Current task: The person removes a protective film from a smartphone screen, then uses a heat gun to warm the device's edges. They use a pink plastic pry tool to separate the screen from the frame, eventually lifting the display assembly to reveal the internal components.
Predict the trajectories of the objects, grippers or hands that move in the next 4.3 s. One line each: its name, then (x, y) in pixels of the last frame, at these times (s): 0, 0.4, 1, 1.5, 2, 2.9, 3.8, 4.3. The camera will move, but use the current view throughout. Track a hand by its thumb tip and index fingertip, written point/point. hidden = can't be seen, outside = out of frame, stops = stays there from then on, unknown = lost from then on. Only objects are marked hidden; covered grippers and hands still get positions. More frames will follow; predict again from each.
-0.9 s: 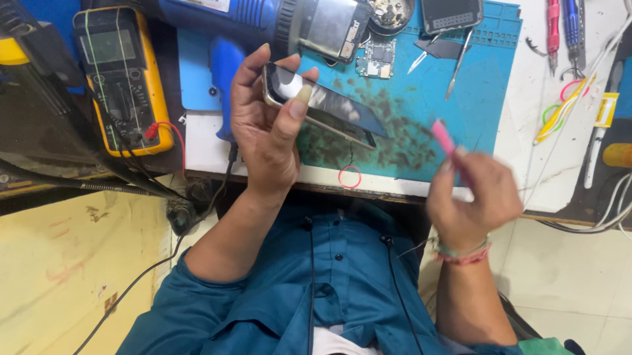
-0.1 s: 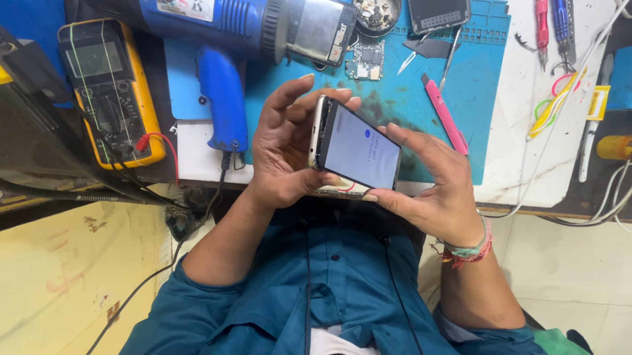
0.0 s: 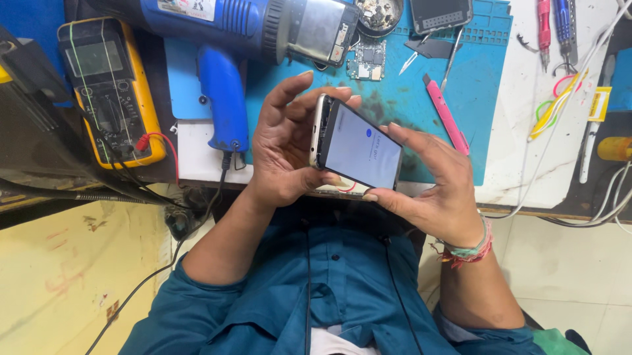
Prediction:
smartphone display panel: (361, 148) (403, 146) (382, 130) (354, 122) (326, 128) (313, 139) stops
silver smartphone body: (331, 143) (332, 138) (316, 136) (395, 126) (372, 127) (367, 129) stops
clear plastic film: hidden hidden hidden hidden (371, 126) (364, 126) (365, 129) (416, 101)
left hand: (335, 181)/(306, 83) (351, 185)/(329, 82) (344, 173)/(321, 80) (342, 156)/(347, 76) (326, 159)/(330, 91) (335, 162)/(321, 103) stops
right hand: (371, 196)/(394, 128) (417, 184)/(444, 109) (401, 167)/(390, 93) (382, 147)/(381, 72) (368, 139)/(396, 112) (360, 139)/(362, 133) (361, 152)/(364, 150) (445, 98)/(448, 91)

